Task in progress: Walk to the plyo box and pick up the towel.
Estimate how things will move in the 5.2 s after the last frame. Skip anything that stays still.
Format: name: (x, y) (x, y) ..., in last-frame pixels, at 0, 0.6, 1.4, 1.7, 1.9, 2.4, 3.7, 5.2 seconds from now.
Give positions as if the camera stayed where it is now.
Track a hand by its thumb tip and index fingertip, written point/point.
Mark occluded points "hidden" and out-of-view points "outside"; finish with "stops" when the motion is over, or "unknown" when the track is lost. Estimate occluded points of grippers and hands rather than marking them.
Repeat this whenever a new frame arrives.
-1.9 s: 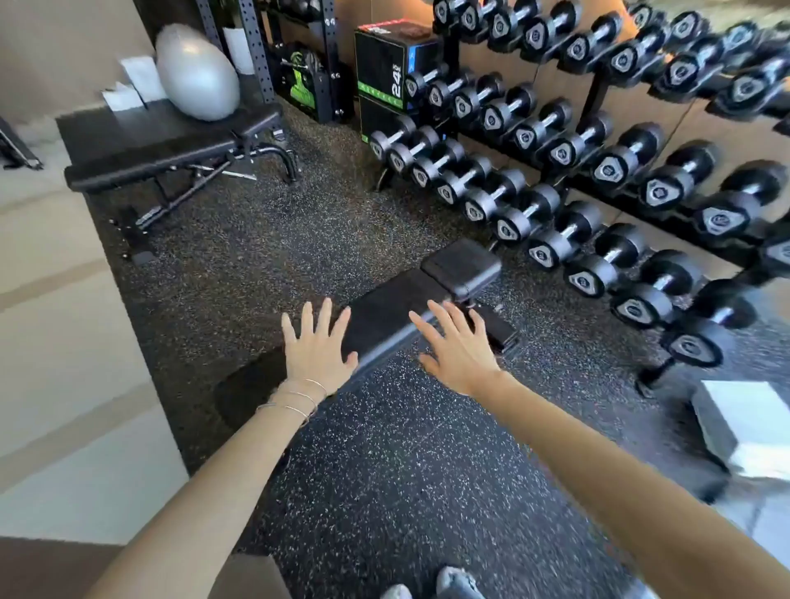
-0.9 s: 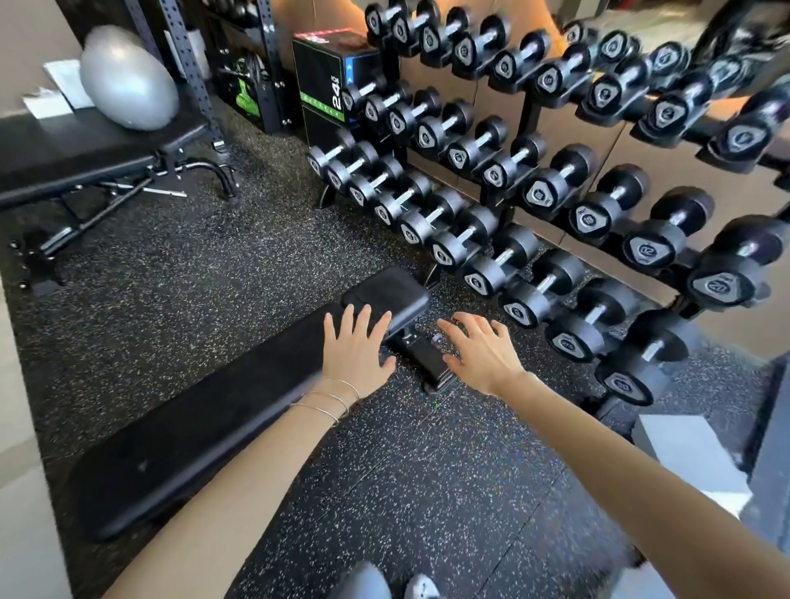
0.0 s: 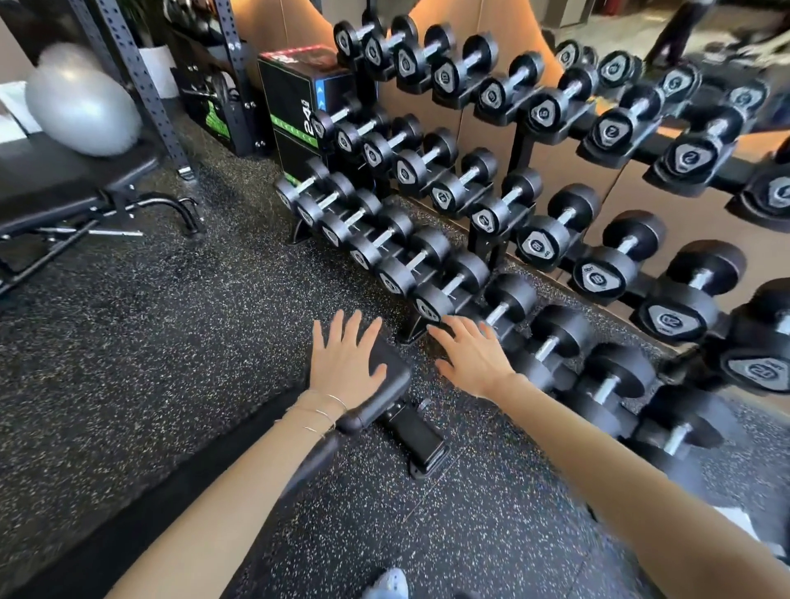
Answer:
left hand: (385, 359)/(378, 310) (406, 281)/(393, 251) (405, 242)/(386, 221) (387, 234)/(368, 215) (376, 215)/(357, 199) (363, 180)/(344, 168) (210, 128)/(201, 116) (199, 67)/(201, 58)
right hand: (436, 358)/(430, 319) (444, 267)/(435, 244) (426, 230)/(413, 212) (408, 223)/(393, 208) (393, 204)/(377, 190) (376, 176)/(361, 165) (228, 122)/(222, 113) (216, 68)/(217, 61)

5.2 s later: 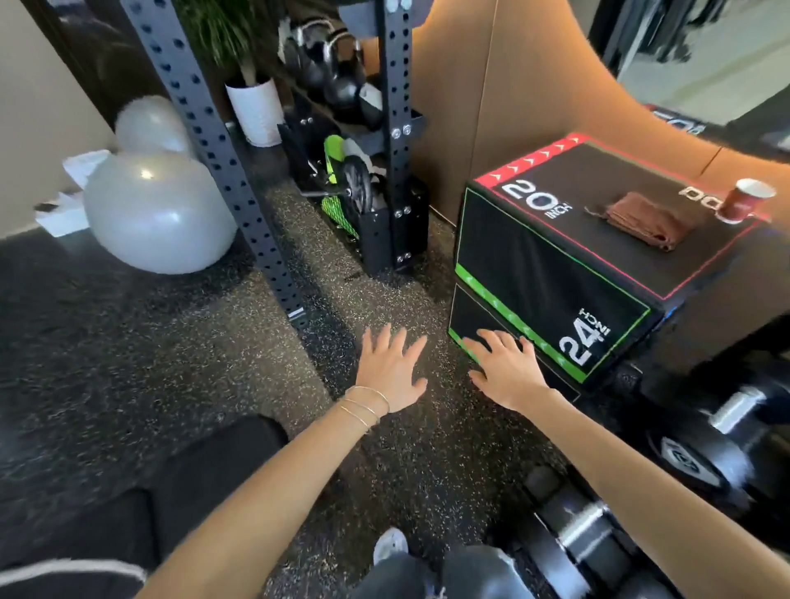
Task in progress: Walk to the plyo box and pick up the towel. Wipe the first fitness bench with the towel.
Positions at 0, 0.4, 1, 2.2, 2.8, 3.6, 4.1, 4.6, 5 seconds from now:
reddish-brown towel: (647, 220) (647, 220) (647, 220) (647, 220) (648, 221) (635, 236) (624, 233) (502, 202) (391, 241)
left hand: (427, 375)/(424, 330) (446, 313)/(450, 277) (521, 237)/(530, 211) (582, 191)/(600, 175) (597, 202)/(609, 187) (571, 222)/(578, 208) (558, 221)/(563, 208) (464, 224)/(451, 212) (364, 285)/(340, 278)
right hand: (469, 367)/(465, 330) (489, 318)/(493, 290) (554, 249)/(563, 229) (619, 204)/(631, 194) (623, 206)/(636, 199) (618, 216)/(627, 223) (610, 214)/(617, 224) (487, 201)/(491, 201) (380, 249)/(382, 245)

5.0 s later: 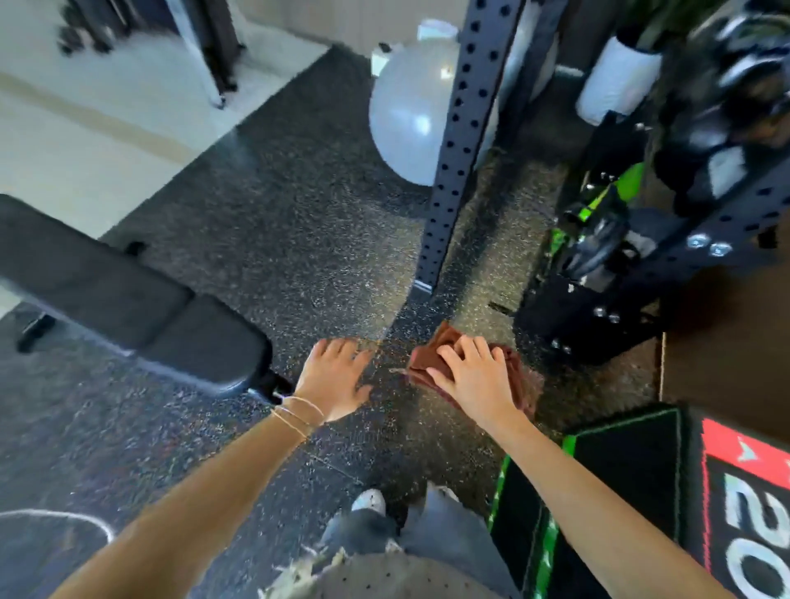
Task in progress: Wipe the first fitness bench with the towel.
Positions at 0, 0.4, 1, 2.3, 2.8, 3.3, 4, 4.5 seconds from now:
reddish-brown towel: (467, 371) (371, 320) (328, 238) (139, 281) (179, 346) (219, 375) (247, 363) (208, 377)
left hand: (373, 382)/(370, 345) (288, 354)/(272, 326) (272, 296)/(248, 295) (188, 316)/(174, 345) (234, 343)/(223, 383) (259, 352)/(249, 391) (285, 353)/(269, 394) (253, 367)/(245, 394)
right hand: (435, 368)/(451, 363) (349, 332)/(357, 317) (312, 251)/(314, 240) (144, 286)/(130, 290) (173, 356)/(160, 358) (227, 375)/(216, 380) (263, 360)/(254, 366) (210, 385)/(201, 387)

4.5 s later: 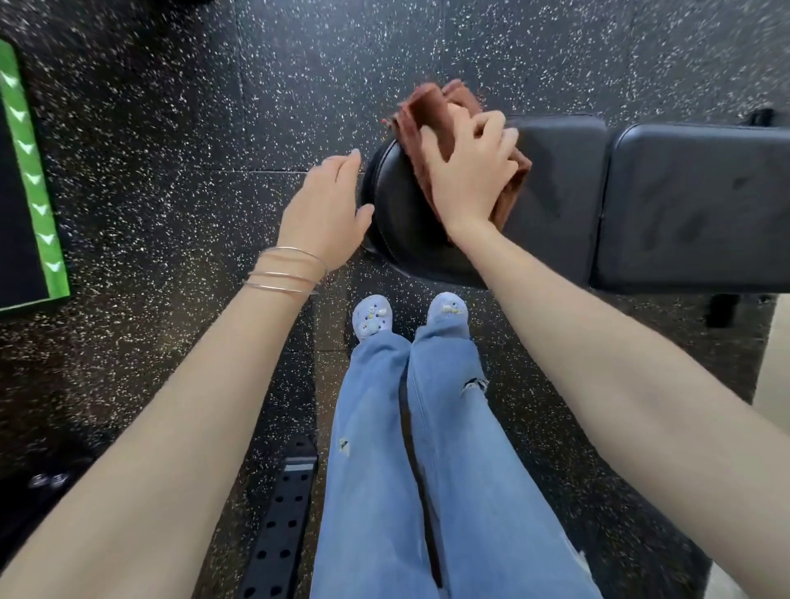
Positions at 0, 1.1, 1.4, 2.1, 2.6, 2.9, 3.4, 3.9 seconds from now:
reddish-brown towel: (459, 154) (544, 144) (608, 164) (591, 181) (591, 172) (578, 250) (636, 219) (653, 151)
left hand: (368, 200)/(352, 143) (484, 160)/(451, 102) (494, 159)/(460, 102) (534, 152)/(507, 103) (521, 154)/(507, 102) (522, 152)/(511, 102) (538, 160)/(528, 104) (583, 154)/(566, 104)
right hand: (428, 127)/(449, 121) (530, 121)/(541, 117) (615, 127)/(626, 131) (588, 162)/(600, 152) (584, 150)/(595, 140) (572, 235)/(587, 235) (630, 196)/(641, 197) (630, 146)/(641, 139)

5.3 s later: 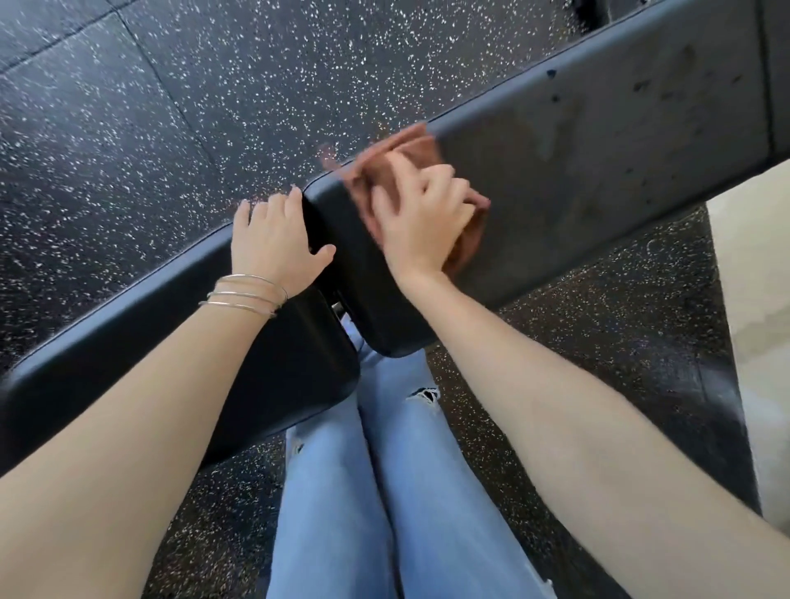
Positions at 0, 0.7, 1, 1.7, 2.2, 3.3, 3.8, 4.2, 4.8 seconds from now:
reddish-brown towel: (413, 198) (405, 253) (509, 253) (606, 202) (631, 63) (650, 77) (658, 117) (594, 224) (669, 168)
left hand: (329, 245)/(290, 188) (332, 230)/(311, 167) (357, 221)/(342, 155) (394, 206)/(359, 140) (461, 170)/(426, 105) (505, 154)/(473, 74) (496, 157)/(458, 87) (533, 143)/(502, 64) (556, 131)/(521, 51)
right hand: (381, 188)/(393, 166) (380, 254)/(389, 227) (493, 247)/(510, 224) (604, 183)/(624, 171) (636, 15)/(653, 8) (635, 45)/(643, 33) (638, 129)/(647, 102) (581, 217)/(597, 202) (652, 167)/(667, 150)

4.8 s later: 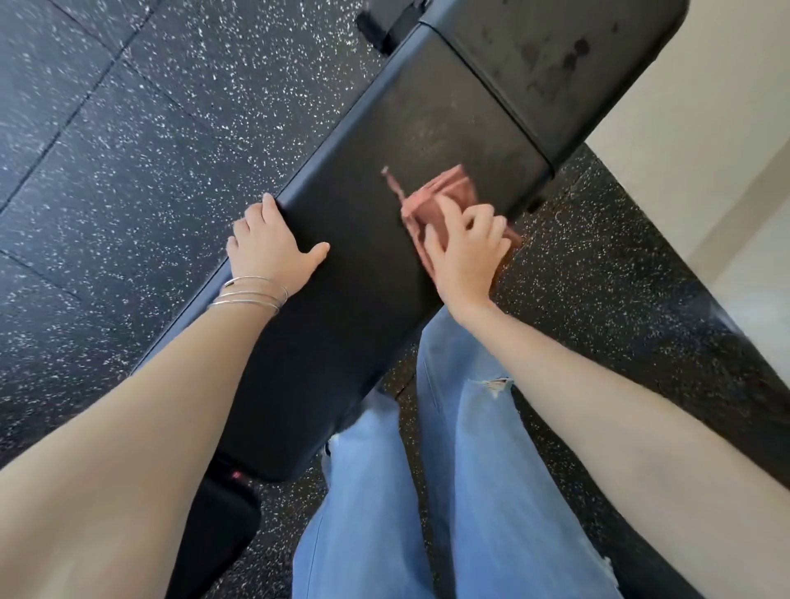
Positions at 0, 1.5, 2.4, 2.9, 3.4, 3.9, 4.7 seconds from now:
reddish-brown towel: (451, 222) (459, 59) outside (513, 68) (592, 61) (631, 30) outside
left hand: (325, 242)/(259, 191) (409, 131)/(348, 84) (443, 95)/(377, 52) (454, 75)/(398, 22) (466, 72)/(416, 8) (467, 68)/(418, 2) outside
right hand: (434, 228)/(442, 207) (434, 46)/(431, 29) outside (494, 78)/(492, 55) (575, 62)/(584, 45) (629, 26)/outside outside

